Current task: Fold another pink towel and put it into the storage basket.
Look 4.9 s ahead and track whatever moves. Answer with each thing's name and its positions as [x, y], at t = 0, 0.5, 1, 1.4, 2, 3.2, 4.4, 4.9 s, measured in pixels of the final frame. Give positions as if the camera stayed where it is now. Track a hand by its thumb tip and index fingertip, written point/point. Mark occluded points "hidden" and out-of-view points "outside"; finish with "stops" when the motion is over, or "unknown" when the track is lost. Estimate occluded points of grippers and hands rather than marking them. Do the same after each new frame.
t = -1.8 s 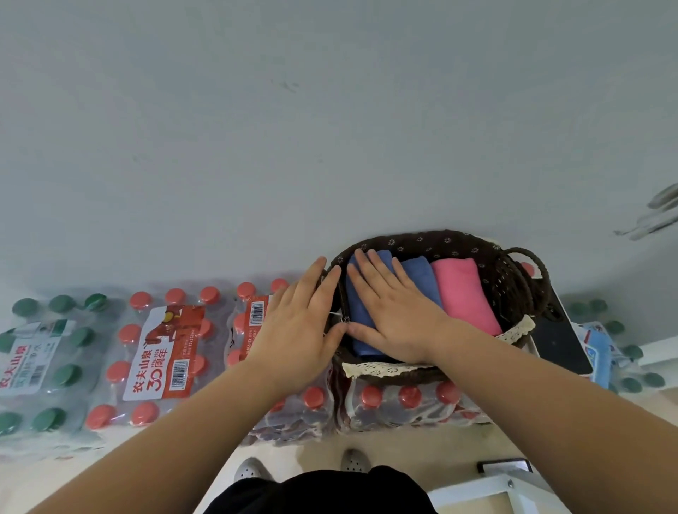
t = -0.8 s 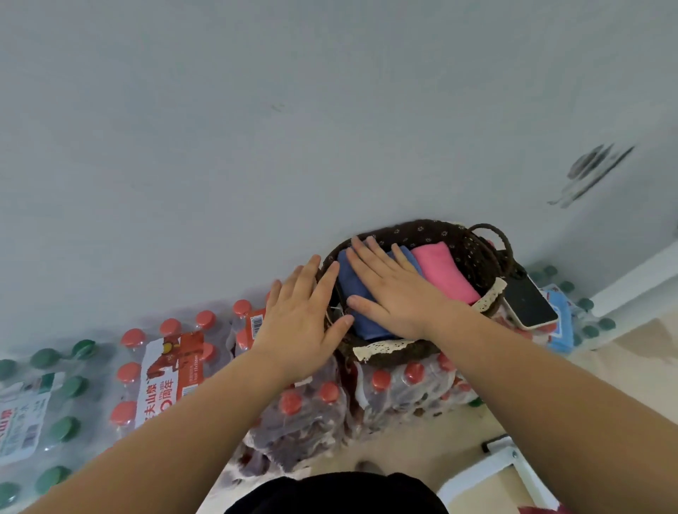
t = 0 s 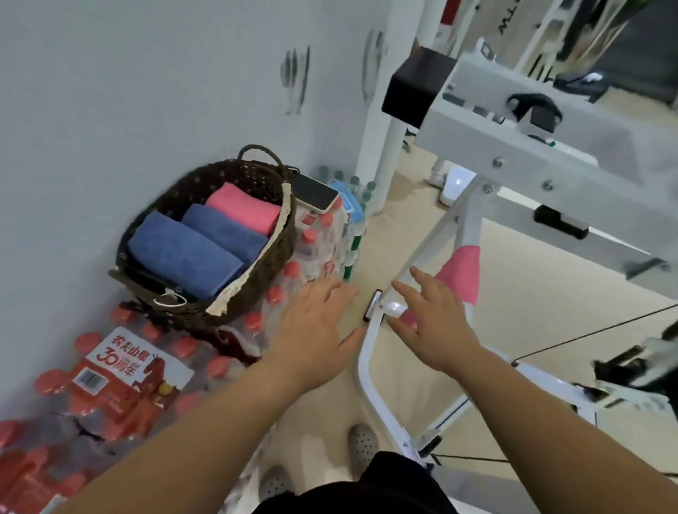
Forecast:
pink towel: [458, 278] [458, 278] [453, 284] [451, 295] [393, 342] outside [71, 494] [78, 480]
left hand: [361, 327]/[350, 291] [451, 273]/[442, 257] [468, 253]/[462, 250] [460, 266]/[458, 267] [365, 331]/[373, 332] outside outside outside
right hand: [390, 317]/[395, 285] [478, 276]/[483, 257] [475, 258]/[476, 244] [472, 273]/[470, 275] [401, 329]/[403, 330] outside [60, 456]/[74, 388] [23, 503]/[13, 434]

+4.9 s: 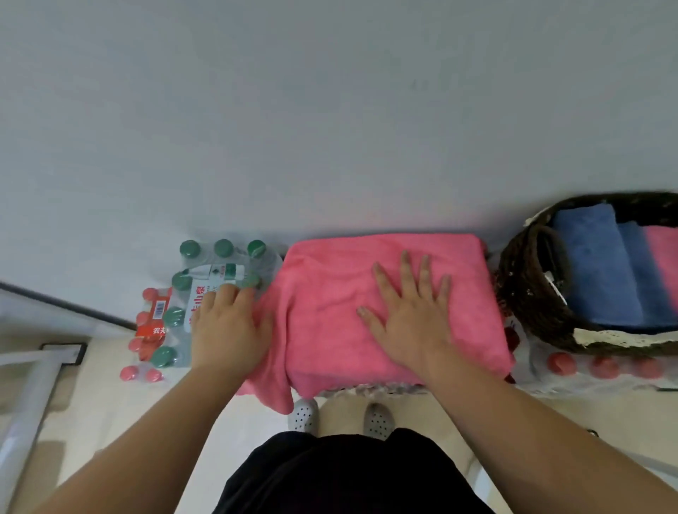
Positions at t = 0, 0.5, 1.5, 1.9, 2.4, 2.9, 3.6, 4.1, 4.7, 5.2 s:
pink towel: [371, 315] [370, 312] [317, 308] [300, 304] [278, 314] [268, 315] [266, 311] [272, 310] [237, 312] [298, 312]
left hand: [264, 313]/[249, 302] [236, 321]/[236, 330] [172, 278]/[167, 291] [155, 321]/[145, 330] [149, 389]/[137, 389] [146, 400]/[145, 391] [135, 384]/[142, 346] [146, 382]/[162, 326] [109, 376]/[104, 363] [240, 367]/[241, 346]
right hand: [362, 303]/[382, 259] [364, 306]/[380, 262] [314, 297]/[337, 259] [164, 278]/[183, 257] [142, 294]/[161, 259] [121, 291]/[155, 251] [137, 308]/[159, 291] [149, 302]/[174, 283] [114, 255]/[131, 262] [255, 251]/[257, 212]

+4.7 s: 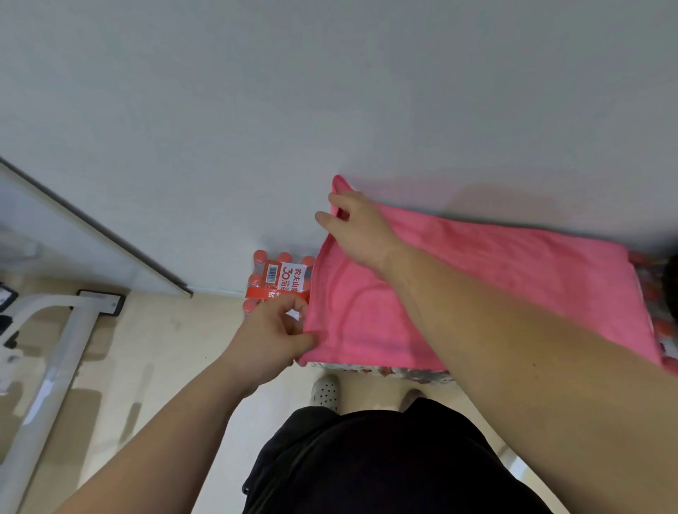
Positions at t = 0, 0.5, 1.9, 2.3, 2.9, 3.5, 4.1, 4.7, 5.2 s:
pink towel: [471, 291] [529, 300] [577, 312] [581, 316] [563, 304] [473, 290] [434, 295] [435, 290] [442, 290]
left hand: [319, 337]/[313, 324] [482, 346]/[485, 326] [669, 377]/[657, 364] [526, 322]/[515, 317] [484, 360]/[482, 362] [379, 355]/[384, 352] [376, 323]/[367, 311] [514, 350]/[490, 344] [484, 372]/[486, 355]
right hand: [317, 215]/[327, 225] [468, 232]/[469, 194] [616, 297]/[625, 260] [550, 287]/[541, 248] [480, 257]/[481, 236] [377, 246]/[393, 206] [432, 254]/[439, 230] [494, 276]/[486, 248] [494, 274]/[481, 242]

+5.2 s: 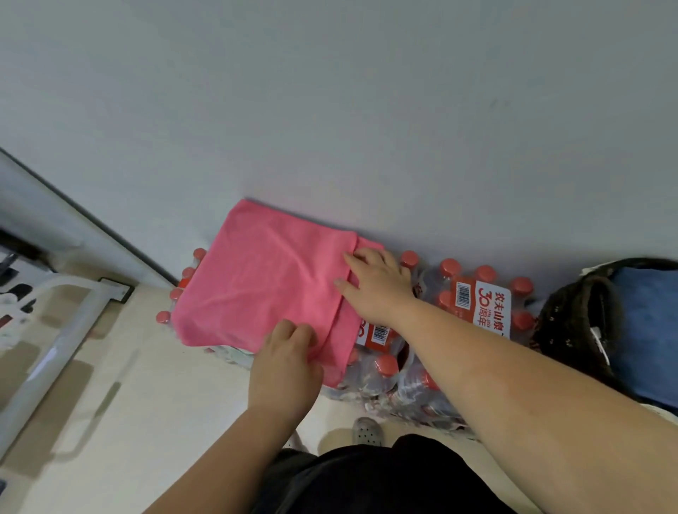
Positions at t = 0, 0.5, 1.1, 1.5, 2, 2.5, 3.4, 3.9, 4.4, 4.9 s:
pink towel: [278, 284] [270, 289] [287, 287] [291, 290] [290, 291] [282, 292] [279, 304] [280, 307] [278, 303] [280, 292]
left hand: [306, 370]/[310, 353] [298, 358]/[302, 351] [336, 371]/[332, 371] [338, 368]/[332, 371] [290, 300]/[284, 287] [258, 293]/[254, 245] [257, 237]/[270, 228] [267, 238]/[265, 237] [253, 234]/[255, 234] [246, 210]/[239, 209]
right hand: [336, 277]/[344, 249] [338, 270]/[349, 240] [357, 295]/[374, 256] [365, 290]/[384, 255] [316, 275]/[341, 237] [296, 280]/[339, 243] [347, 271]/[349, 255] [353, 267]/[349, 260] [356, 269]/[356, 267] [371, 255]/[370, 247]

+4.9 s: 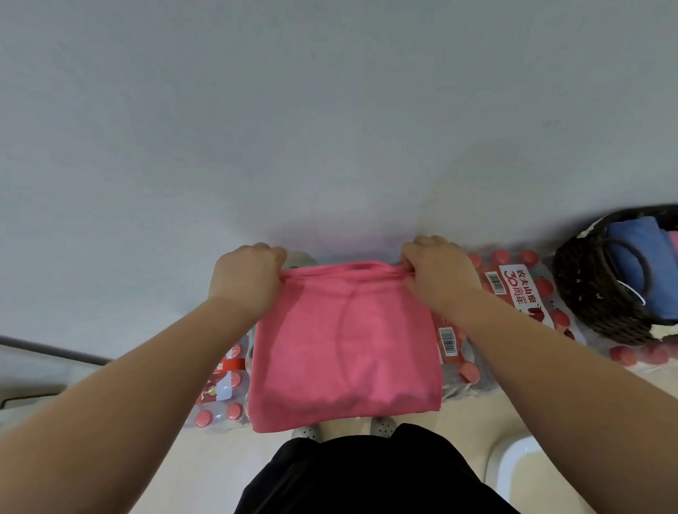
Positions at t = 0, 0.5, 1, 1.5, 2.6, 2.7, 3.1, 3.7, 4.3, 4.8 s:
pink towel: [345, 346] [341, 359] [339, 365] [343, 374] [352, 336] [349, 335] [348, 334] [351, 333] [355, 341] [352, 342]
left hand: [269, 271]/[268, 275] [273, 352]/[266, 333] [279, 330]/[266, 333] [295, 356]/[281, 354] [344, 346]/[298, 281] [342, 367]/[311, 301] [298, 358]/[299, 333] [299, 360]/[295, 335] [290, 385]/[294, 355] [335, 336]/[318, 298]
right hand: [415, 275]/[412, 268] [401, 342]/[411, 325] [407, 323]/[409, 320] [418, 334]/[423, 336] [403, 297]/[409, 285] [386, 338]/[393, 322] [412, 337]/[402, 331] [418, 336]/[409, 331] [432, 356]/[432, 354] [358, 316]/[357, 281]

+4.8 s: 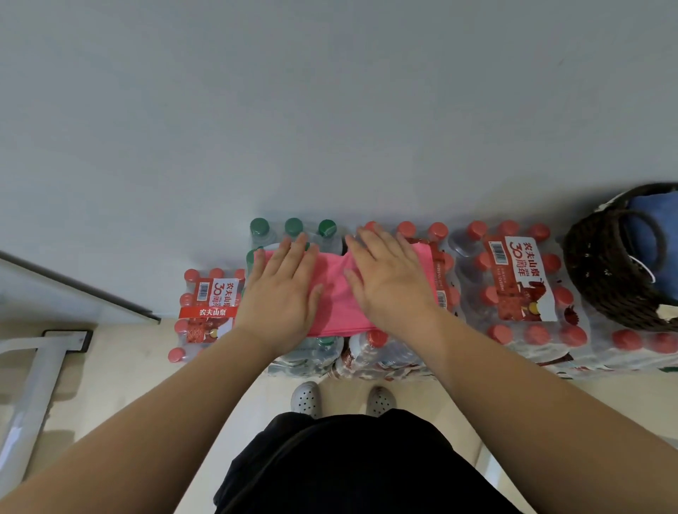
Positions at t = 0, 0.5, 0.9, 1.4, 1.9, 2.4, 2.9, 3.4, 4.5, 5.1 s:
pink towel: [339, 290] [347, 291] [342, 292] [341, 291] [356, 287] [411, 283] [412, 285] [402, 288] [416, 284] [446, 266]
left hand: [321, 281]/[311, 247] [330, 285]/[300, 240] [282, 276]/[251, 253] [276, 277]/[271, 272] [305, 265]/[296, 235] [428, 251]/[419, 232] [417, 287]/[402, 249] [448, 304]/[434, 256] [397, 279]/[382, 274] [439, 270]/[432, 254]
right hand: [346, 265]/[351, 233] [369, 272]/[413, 234] [329, 293]/[353, 248] [322, 293]/[351, 248] [363, 271]/[382, 235] [457, 268]/[442, 243] [430, 288]/[421, 264] [443, 286]/[439, 265] [416, 327]/[410, 276] [430, 346]/[419, 287]

